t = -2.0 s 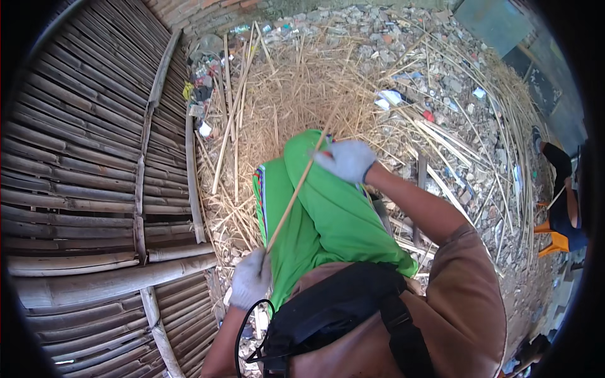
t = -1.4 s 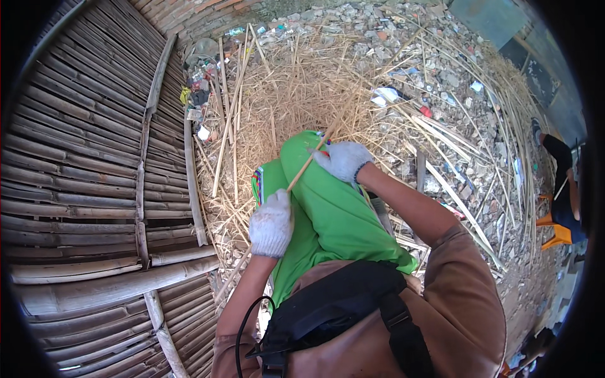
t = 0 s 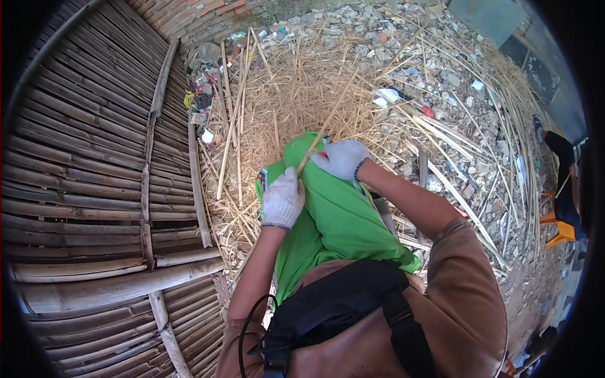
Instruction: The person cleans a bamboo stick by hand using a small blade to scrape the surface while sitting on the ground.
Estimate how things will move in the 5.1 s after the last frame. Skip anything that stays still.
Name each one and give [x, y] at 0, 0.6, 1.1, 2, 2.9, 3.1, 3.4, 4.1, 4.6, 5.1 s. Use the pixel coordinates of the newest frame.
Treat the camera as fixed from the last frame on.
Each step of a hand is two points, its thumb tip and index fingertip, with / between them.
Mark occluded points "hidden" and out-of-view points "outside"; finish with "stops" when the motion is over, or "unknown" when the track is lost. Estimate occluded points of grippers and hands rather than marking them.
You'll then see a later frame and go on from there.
long thin bamboo stick: [302, 166] [291, 185] [264, 229] [306, 164] [253, 241] [245, 245] [270, 208] [282, 202] [254, 234] [279, 194]
red utility knife: [322, 155] [322, 152] [325, 141] [324, 155] [321, 153] [328, 147] [328, 150] [329, 155] [331, 148] [324, 153]
left hand: [298, 180]/[291, 180] [281, 211]/[276, 205] [230, 291]/[223, 279] [300, 180]/[292, 183] [215, 307]/[213, 303] [208, 310]/[205, 307] [247, 267]/[244, 266] [276, 218]/[267, 220] [212, 296]/[208, 297] [269, 218]/[265, 220]
right hand: [310, 155]/[335, 164] [311, 152]/[334, 164] [315, 142]/[335, 152] [311, 157]/[335, 167] [309, 156]/[331, 165] [318, 150]/[336, 160] [328, 139]/[341, 151] [318, 155]/[338, 165] [320, 149]/[342, 159] [314, 152]/[331, 159]

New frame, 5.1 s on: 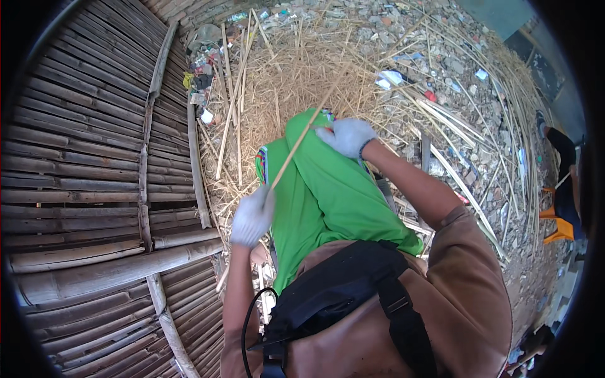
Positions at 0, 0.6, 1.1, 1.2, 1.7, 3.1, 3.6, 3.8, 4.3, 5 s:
long thin bamboo stick: [282, 170] [275, 181] [249, 208] [238, 213] [312, 183] [324, 182] [314, 185] [300, 198] [310, 172] [290, 204]
red utility knife: [328, 130] [328, 129] [331, 130] [332, 130] [337, 131] [364, 120] [368, 94] [348, 100] [337, 136] [336, 134]
left hand: [271, 194]/[267, 197] [269, 194]/[262, 199] [205, 274]/[205, 281] [217, 273]/[218, 280] [304, 208]/[306, 203] [321, 201]/[317, 193] [297, 231]/[298, 228] [279, 249]/[284, 251] [311, 172]/[312, 183] [285, 224]/[282, 237]
right hand: [318, 129]/[334, 137] [316, 129]/[338, 140] [343, 109]/[360, 124] [348, 102]/[361, 115] [312, 141]/[314, 147] [336, 136]/[326, 118] [351, 102]/[342, 88] [335, 104]/[339, 103] [328, 136]/[347, 146] [327, 136]/[346, 146]

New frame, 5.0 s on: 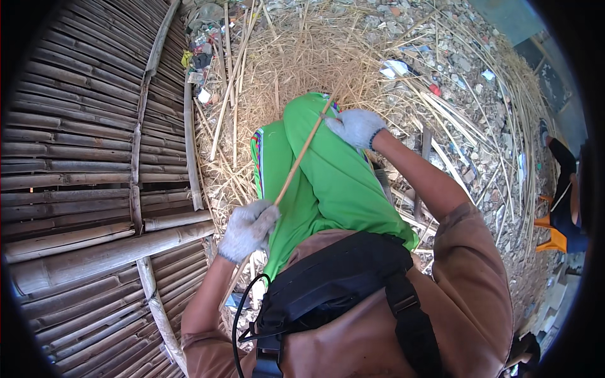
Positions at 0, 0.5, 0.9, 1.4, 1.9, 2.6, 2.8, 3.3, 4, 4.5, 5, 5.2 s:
long thin bamboo stick: [284, 190] [273, 213] [294, 195] [306, 154] [282, 194] [281, 195] [303, 149] [283, 174] [247, 220] [290, 147] [277, 164] [264, 181]
left hand: [277, 210]/[274, 224] [242, 283]/[241, 292] [277, 236]/[274, 246] [310, 155]/[305, 171] [264, 220]/[263, 235] [268, 225]/[268, 234] [305, 153]/[303, 168] [277, 184]/[276, 196] [201, 302]/[201, 308] [292, 153]/[283, 157] [273, 175]/[264, 180] [241, 212]/[235, 218]
right hand: [326, 121]/[345, 132] [329, 108]/[346, 119] [327, 111]/[348, 125] [324, 124]/[345, 133] [322, 123]/[344, 132] [327, 112]/[343, 122] [323, 119]/[343, 129] [321, 120]/[341, 131] [334, 101]/[351, 116] [324, 118]/[341, 129] stops

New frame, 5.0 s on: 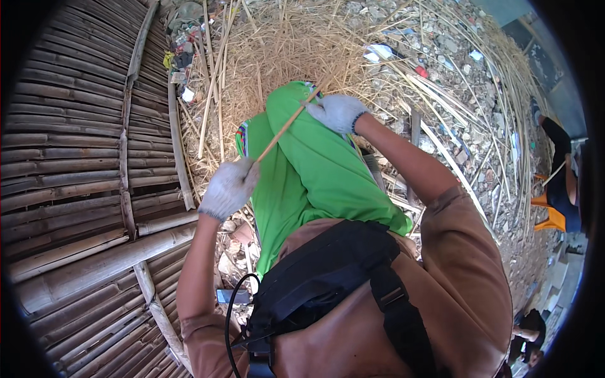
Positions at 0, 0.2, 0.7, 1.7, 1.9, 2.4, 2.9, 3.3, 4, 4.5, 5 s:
long thin bamboo stick: [262, 157] [249, 175] [213, 197] [273, 141] [281, 132] [249, 173] [221, 214] [232, 180] [277, 141] [254, 171] [228, 206]
left hand: [258, 168]/[250, 174] [229, 208]/[223, 214] [171, 286]/[171, 297] [274, 148]/[262, 152] [282, 139]/[269, 143] [236, 197]/[227, 201] [168, 298]/[160, 312] [210, 225]/[204, 232] [279, 147]/[267, 152] [248, 189]/[234, 195] [185, 270]/[178, 277]
right hand: [305, 107]/[327, 116] [305, 107]/[327, 116] [318, 92]/[337, 108] [305, 115]/[328, 126] [306, 114]/[328, 125] [303, 113]/[327, 124] [315, 104]/[338, 116] [314, 94]/[326, 109] [304, 112]/[324, 122] [304, 111]/[326, 121] [308, 107]/[329, 118]

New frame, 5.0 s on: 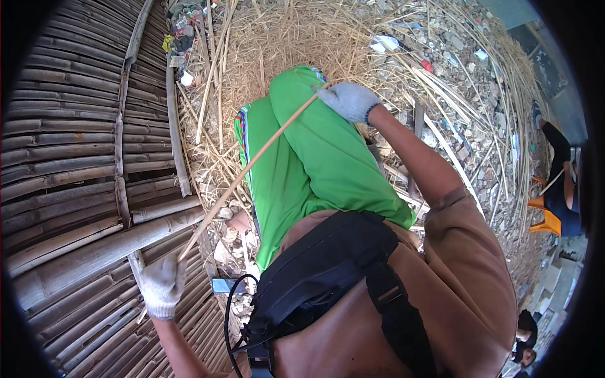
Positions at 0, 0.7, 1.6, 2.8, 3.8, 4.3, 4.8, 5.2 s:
long thin bamboo stick: [228, 193] [262, 144] [238, 185] [285, 116] [336, 149] [348, 75] [314, 95] [327, 93]
red utility knife: [328, 90] [315, 100] [330, 96] [360, 84] [351, 111] [369, 49] [316, 109] [328, 112]
left hand: [182, 260]/[174, 267] [251, 163]/[244, 161] [193, 247]/[189, 248] [292, 138]/[299, 137] [152, 352]/[179, 245] [334, 120]/[326, 101] [303, 134]/[309, 128] [314, 139]/[325, 139]
right hand: [315, 93]/[335, 106] [305, 101]/[323, 109] [319, 99]/[340, 112] [337, 89]/[339, 94] [326, 111]/[326, 118] [347, 44]/[346, 58] [300, 109]/[311, 118] [308, 109]/[314, 120]

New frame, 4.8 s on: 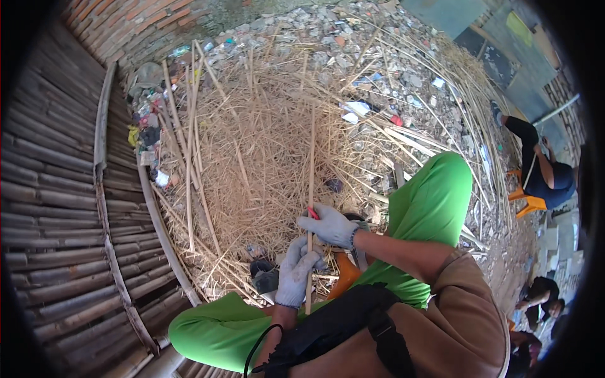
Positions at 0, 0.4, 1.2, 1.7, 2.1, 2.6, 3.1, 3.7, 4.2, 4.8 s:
long thin bamboo stick: [311, 203] [325, 201] [360, 184] [336, 176] [333, 179] [322, 202] [317, 207] [324, 189] [313, 187] [332, 181]
red utility knife: [314, 215] [328, 218] [392, 137] [367, 132] [345, 145] [332, 164] [325, 182] [330, 177] [320, 174] [352, 140]
left hand: [315, 252]/[314, 238] [327, 255]/[333, 246] [304, 291]/[305, 281] [303, 251]/[297, 246] [318, 238]/[302, 216] outside/[374, 346] [302, 255]/[288, 237] [319, 244]/[321, 243] [319, 244]/[316, 239] [315, 241]/[320, 240]
right hand: [300, 220]/[310, 223] [311, 223]/[315, 228] [381, 130]/[373, 138] [357, 125]/[352, 137] [333, 147]/[335, 159] [318, 171]/[322, 181] [312, 189]/[320, 192] [316, 184]/[320, 187] [309, 180]/[313, 184] [339, 136]/[341, 146]

